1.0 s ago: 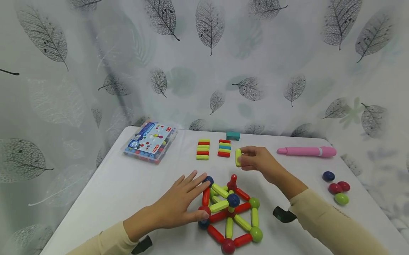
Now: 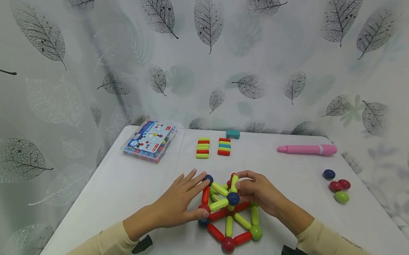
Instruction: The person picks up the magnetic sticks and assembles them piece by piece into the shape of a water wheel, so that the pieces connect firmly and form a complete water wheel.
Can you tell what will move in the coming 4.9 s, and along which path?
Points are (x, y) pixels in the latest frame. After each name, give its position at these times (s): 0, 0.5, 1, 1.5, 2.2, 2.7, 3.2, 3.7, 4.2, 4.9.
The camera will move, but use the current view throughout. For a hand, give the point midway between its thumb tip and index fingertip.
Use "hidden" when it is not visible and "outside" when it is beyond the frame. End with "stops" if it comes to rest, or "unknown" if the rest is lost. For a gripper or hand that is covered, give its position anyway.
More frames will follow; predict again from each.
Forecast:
dark blue magnetic ball: (329, 174) (329, 174) hidden hidden (309, 165) (273, 155) (246, 160) (236, 168) stops
right hand: (237, 179) (264, 166) (321, 163) (323, 171) (310, 166) (273, 152) (248, 157) (237, 166) (236, 168) (229, 149)

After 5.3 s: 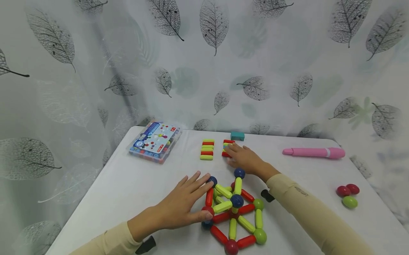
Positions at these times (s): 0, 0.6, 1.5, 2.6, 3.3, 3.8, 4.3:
red magnetic stick: (226, 154) hidden hidden (224, 152) (223, 176) stops
right hand: (228, 158) (229, 162) (228, 163) (227, 155) (224, 180) stops

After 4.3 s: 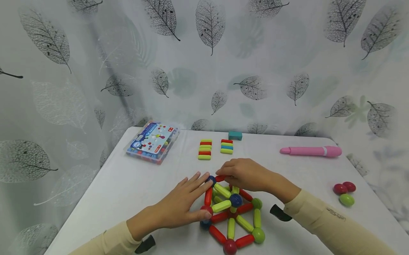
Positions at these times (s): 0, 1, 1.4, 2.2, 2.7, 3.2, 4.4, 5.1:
yellow-green magnetic stick: (236, 190) (235, 185) (229, 185) (223, 190) stops
dark blue magnetic ball: hidden (235, 172) (224, 172) (210, 182) stops
red magnetic stick: (220, 178) (223, 177) (216, 181) (209, 197) stops
yellow-green magnetic stick: (226, 151) (226, 151) (226, 151) (226, 151) hidden hidden (229, 163) (233, 179)
left hand: (215, 197) (216, 187) (210, 198) (217, 199) unknown
right hand: (223, 180) (256, 206) (249, 195) (232, 163) (226, 156) (226, 157) (230, 164) (233, 179)

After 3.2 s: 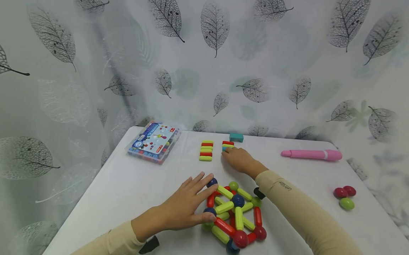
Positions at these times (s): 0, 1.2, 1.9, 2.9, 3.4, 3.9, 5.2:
yellow-green magnetic stick: hidden (231, 165) (235, 180) stops
green magnetic ball: (346, 203) (346, 203) (346, 203) (344, 203) (343, 202) (336, 196) (236, 171)
right hand: (228, 159) (232, 165) (235, 180) (341, 197) (345, 209) (335, 197) (238, 172)

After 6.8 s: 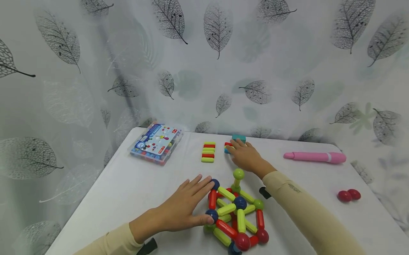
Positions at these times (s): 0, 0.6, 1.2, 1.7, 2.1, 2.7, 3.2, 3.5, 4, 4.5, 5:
light blue magnetic stick: (227, 152) hidden hidden hidden (226, 146) (221, 173) (222, 179) (222, 181) (224, 180) stops
right hand: (231, 154) (231, 155) (231, 157) (232, 156) (232, 151) (228, 177) (228, 183) (227, 186) (232, 184) (241, 222) (246, 194)

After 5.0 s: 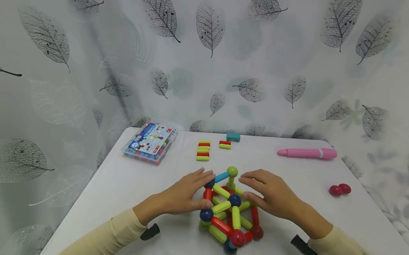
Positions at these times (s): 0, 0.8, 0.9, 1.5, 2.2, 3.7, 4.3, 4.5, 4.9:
yellow-green magnetic stick: (225, 147) (225, 147) (225, 147) hidden hidden (240, 166) (236, 184) stops
right hand: (240, 191) (227, 150) (226, 150) (225, 149) (225, 152) (241, 168) (239, 176) stops

